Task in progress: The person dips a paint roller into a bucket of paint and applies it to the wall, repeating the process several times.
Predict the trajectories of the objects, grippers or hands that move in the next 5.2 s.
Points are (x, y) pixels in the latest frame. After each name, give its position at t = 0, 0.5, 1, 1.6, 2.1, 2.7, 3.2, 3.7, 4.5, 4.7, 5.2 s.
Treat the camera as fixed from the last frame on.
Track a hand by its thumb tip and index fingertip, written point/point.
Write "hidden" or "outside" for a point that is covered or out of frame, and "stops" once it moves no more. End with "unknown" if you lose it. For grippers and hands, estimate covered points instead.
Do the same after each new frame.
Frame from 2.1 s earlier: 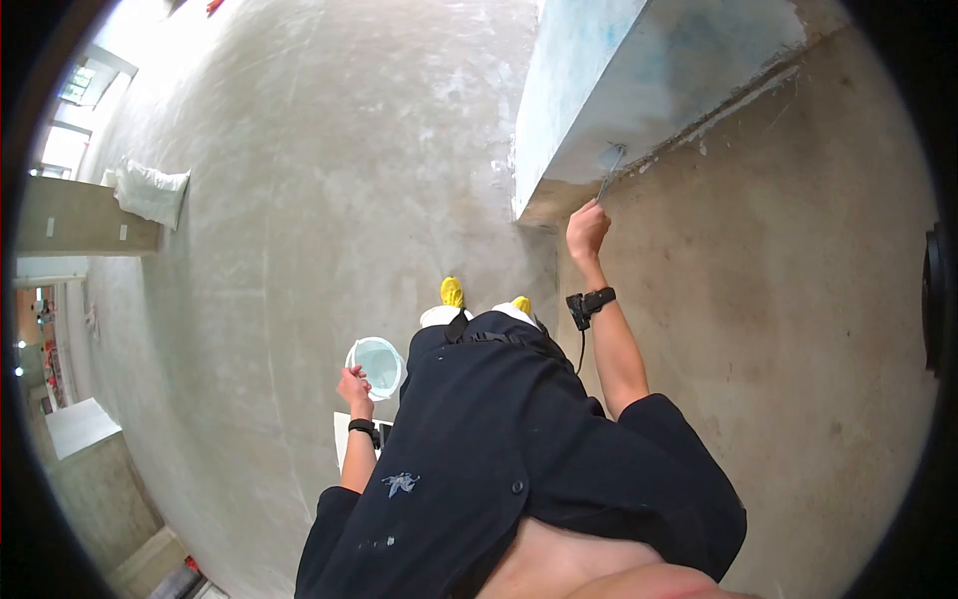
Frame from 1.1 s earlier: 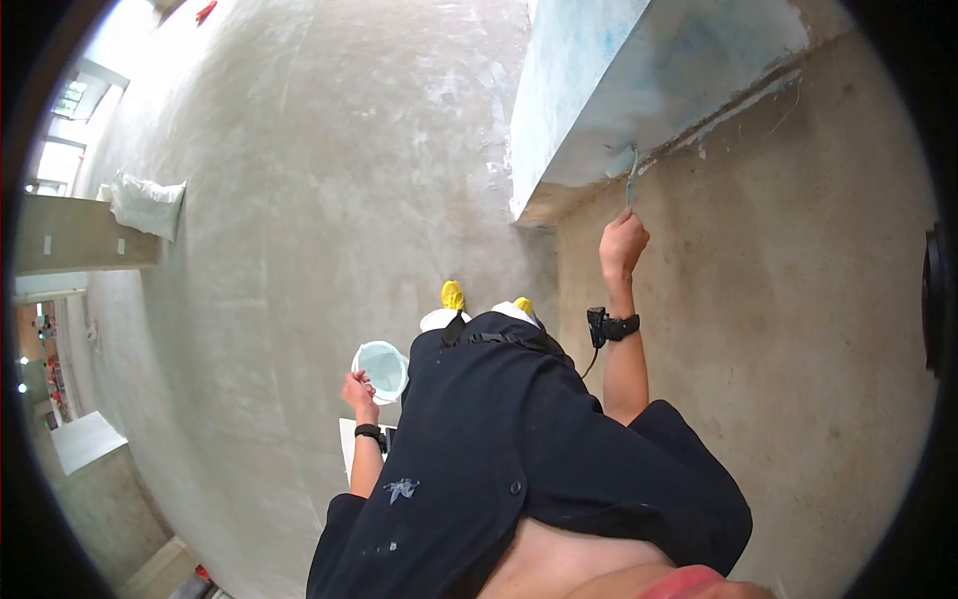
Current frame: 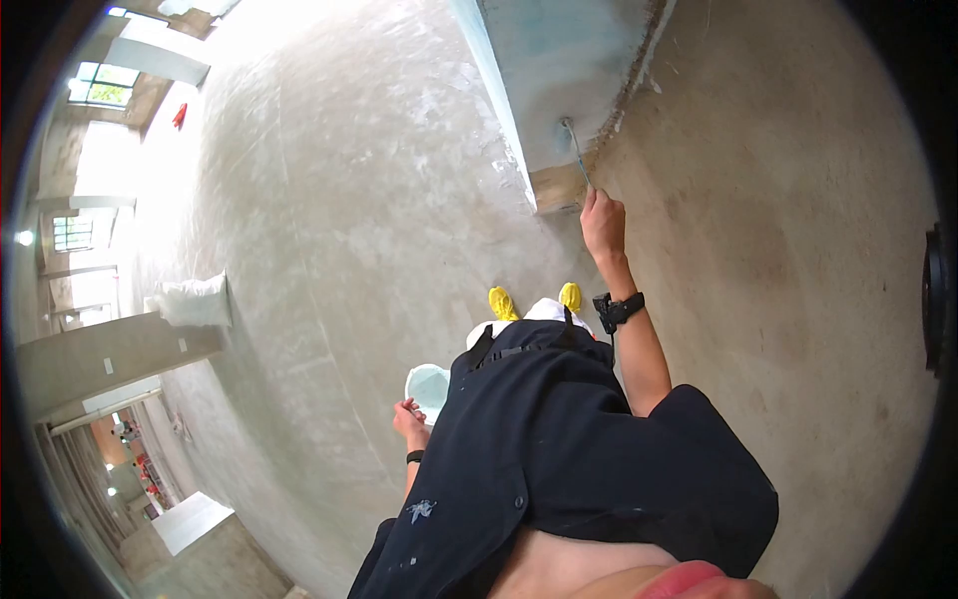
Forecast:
small paint roller: (564, 135) (563, 138) (572, 125) (601, 152) (607, 124) (577, 129) (566, 119) (552, 120) (511, 141) (507, 125) (499, 131)
right hand: (589, 188)/(590, 202) (591, 186)/(594, 201) (600, 199)/(601, 208) (622, 232)/(622, 238) (626, 219)/(621, 235) (612, 175)/(610, 197) (610, 166)/(615, 188) (597, 166)/(602, 189) (548, 174)/(551, 187) (554, 170)/(559, 188) (530, 180)/(526, 200)

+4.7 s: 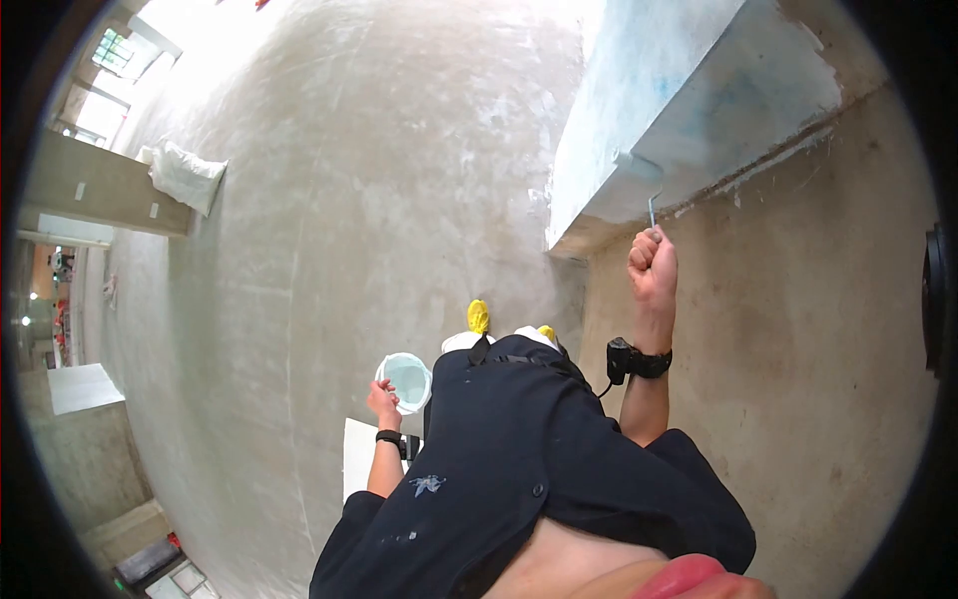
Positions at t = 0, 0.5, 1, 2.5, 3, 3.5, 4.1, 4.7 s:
small paint roller: (641, 168) (636, 169) (664, 126) (742, 49) (706, 82) (701, 86) (736, 194) (742, 180)
right hand: (655, 225)/(657, 241) (635, 223)/(629, 237) (665, 211)/(653, 242) (705, 160)/(677, 181) (688, 187)/(668, 209) (683, 185)/(663, 206) (733, 273)/(714, 290) (754, 249)/(742, 274)

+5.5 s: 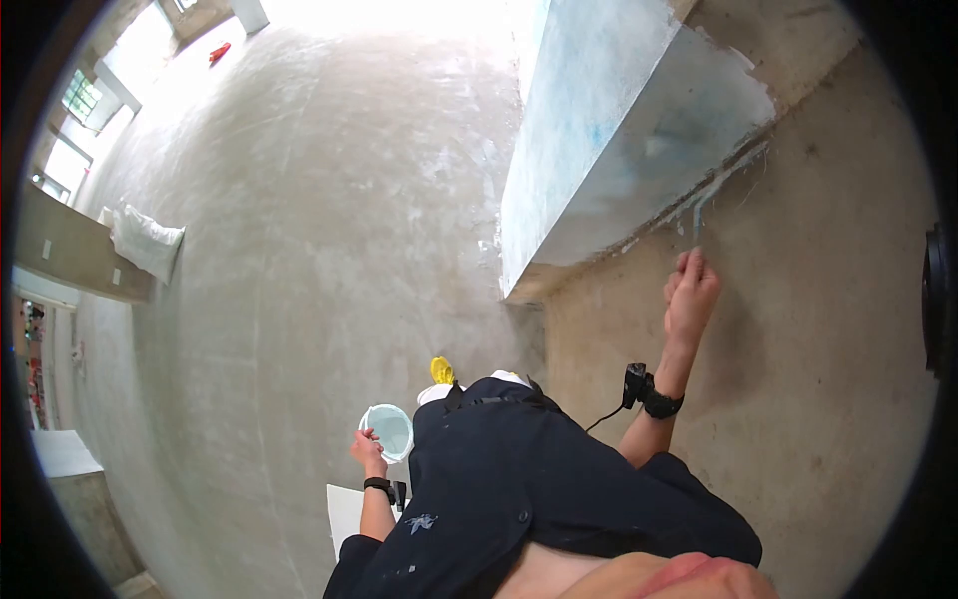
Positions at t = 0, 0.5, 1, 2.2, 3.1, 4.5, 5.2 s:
small paint roller: (692, 156) (693, 148) (699, 135) (637, 158) (682, 165) (694, 164) (674, 155)
right hand: (699, 248)/(677, 272) (692, 241)/(670, 265) (694, 233)/(673, 257) (640, 239)/(626, 258) (668, 246)/(653, 269) (666, 241)/(652, 257) (664, 242)/(643, 265)

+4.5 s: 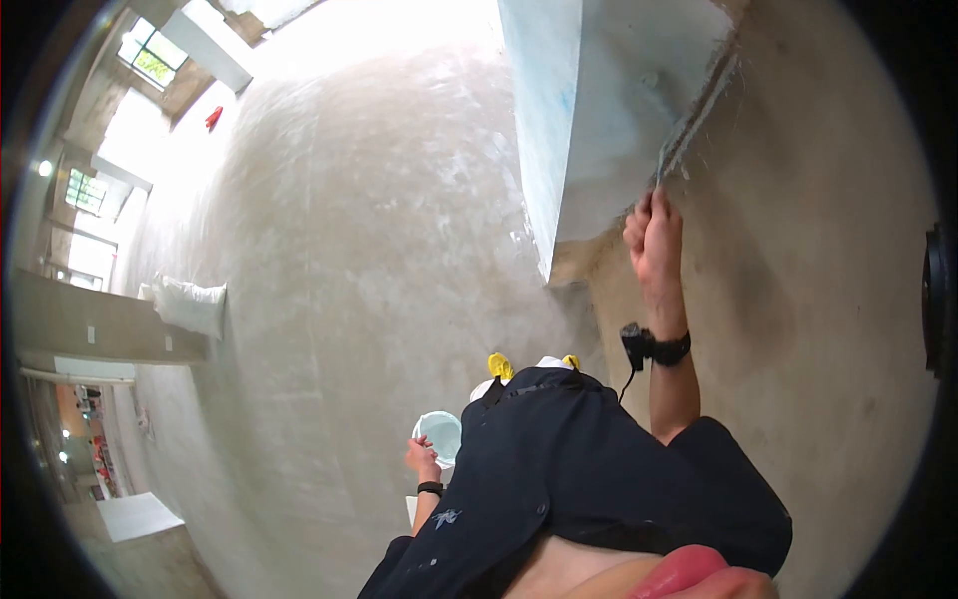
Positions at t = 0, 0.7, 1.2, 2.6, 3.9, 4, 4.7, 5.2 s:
small paint roller: (662, 99) (639, 96) (610, 117) (636, 181) (618, 227) (619, 228) (616, 215) (617, 217)
small white paint bucket: (437, 439) (439, 438) (441, 443) (423, 428) (450, 453) (452, 454) (447, 448) (443, 447)
left hand: (411, 438)/(425, 436) (412, 438)/(426, 436) (416, 442)/(428, 440) (415, 434)/(426, 437) (432, 469)/(437, 471) (436, 470)/(442, 472) (430, 461)/(439, 464) (426, 460)/(433, 462)
right hand: (657, 189)/(644, 209) (655, 191)/(641, 220) (627, 202)/(619, 226) (674, 232)/(668, 246) (628, 250)/(626, 263) (627, 249)/(624, 260) (600, 260)/(602, 272) (602, 266)/(604, 271)

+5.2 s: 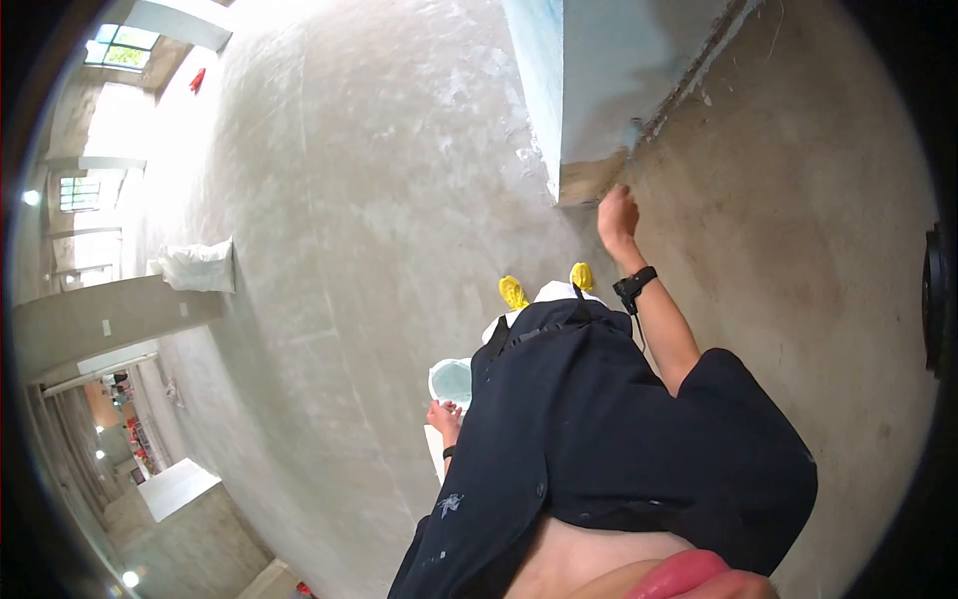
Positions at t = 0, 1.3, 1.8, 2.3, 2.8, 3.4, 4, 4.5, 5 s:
small paint roller: (632, 135) (635, 149) (616, 149) (620, 141) (626, 144) (622, 127) (499, 201) (524, 218) (497, 219)
small white paint bucket: (452, 383) (453, 394) (451, 392) (451, 395) (442, 390) (385, 339) (446, 249) (465, 230) (489, 232)
left hand: (435, 399)/(443, 400) (431, 410)/(442, 410) (430, 408)/(441, 408) (431, 411)/(440, 410) (420, 401)/(429, 402) (365, 351)/(373, 351) (417, 229)/(427, 227) (428, 196)/(448, 193) (467, 201)/(479, 200)
right hand: (616, 189)/(618, 194) (624, 195)/(626, 196) (624, 171)/(625, 174) (648, 162)/(654, 164) (639, 163)/(643, 168) (665, 170)/(668, 185) (597, 256)/(606, 274) (619, 297)/(619, 307) (594, 274)/(598, 303)

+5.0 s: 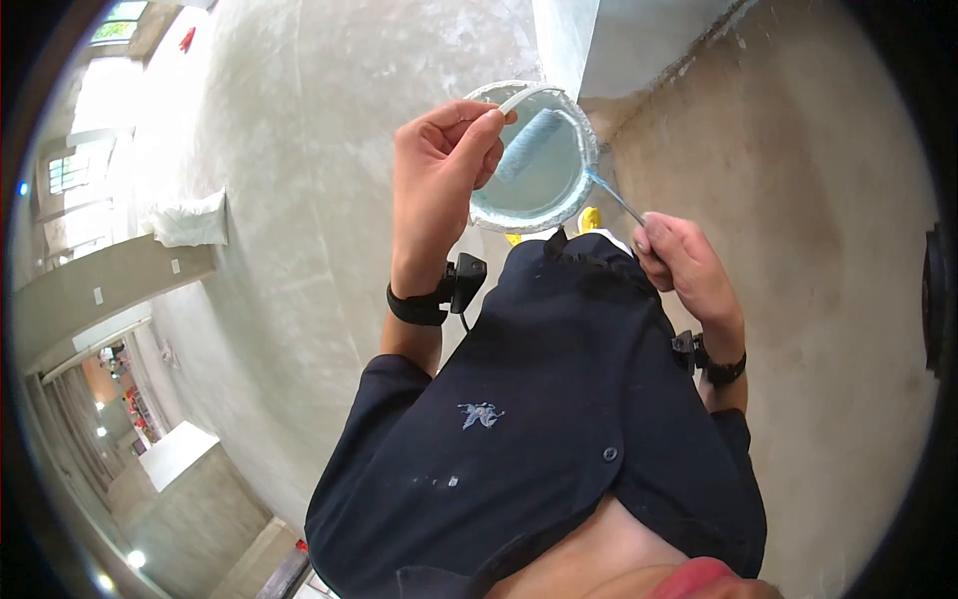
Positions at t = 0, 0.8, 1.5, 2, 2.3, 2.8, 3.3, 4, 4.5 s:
small paint roller: (531, 144) (517, 160) (493, 190) (493, 168) (489, 168) (499, 212) (514, 136) (661, 92) (658, 66)
small white paint bucket: (525, 157) (515, 161) (510, 146) (520, 145) (514, 148) (519, 177) (479, 149) (451, 172) (427, 187)
left hand: (499, 115)/(513, 117) (467, 133)/(485, 131) (462, 107)/(473, 101) (458, 120)/(478, 114) (473, 131)/(486, 128) (475, 139)/(483, 144) (433, 123)/(449, 122) (413, 150)/(423, 149) (387, 175)/(395, 174)
right hand: (650, 221)/(650, 256) (539, 203)/(571, 211) (591, 231)/(610, 218) (582, 208)/(605, 204) (564, 214)/(586, 211) (611, 221)/(618, 221) (683, 180)/(675, 211) (707, 169)/(705, 180) (668, 111)/(674, 120)

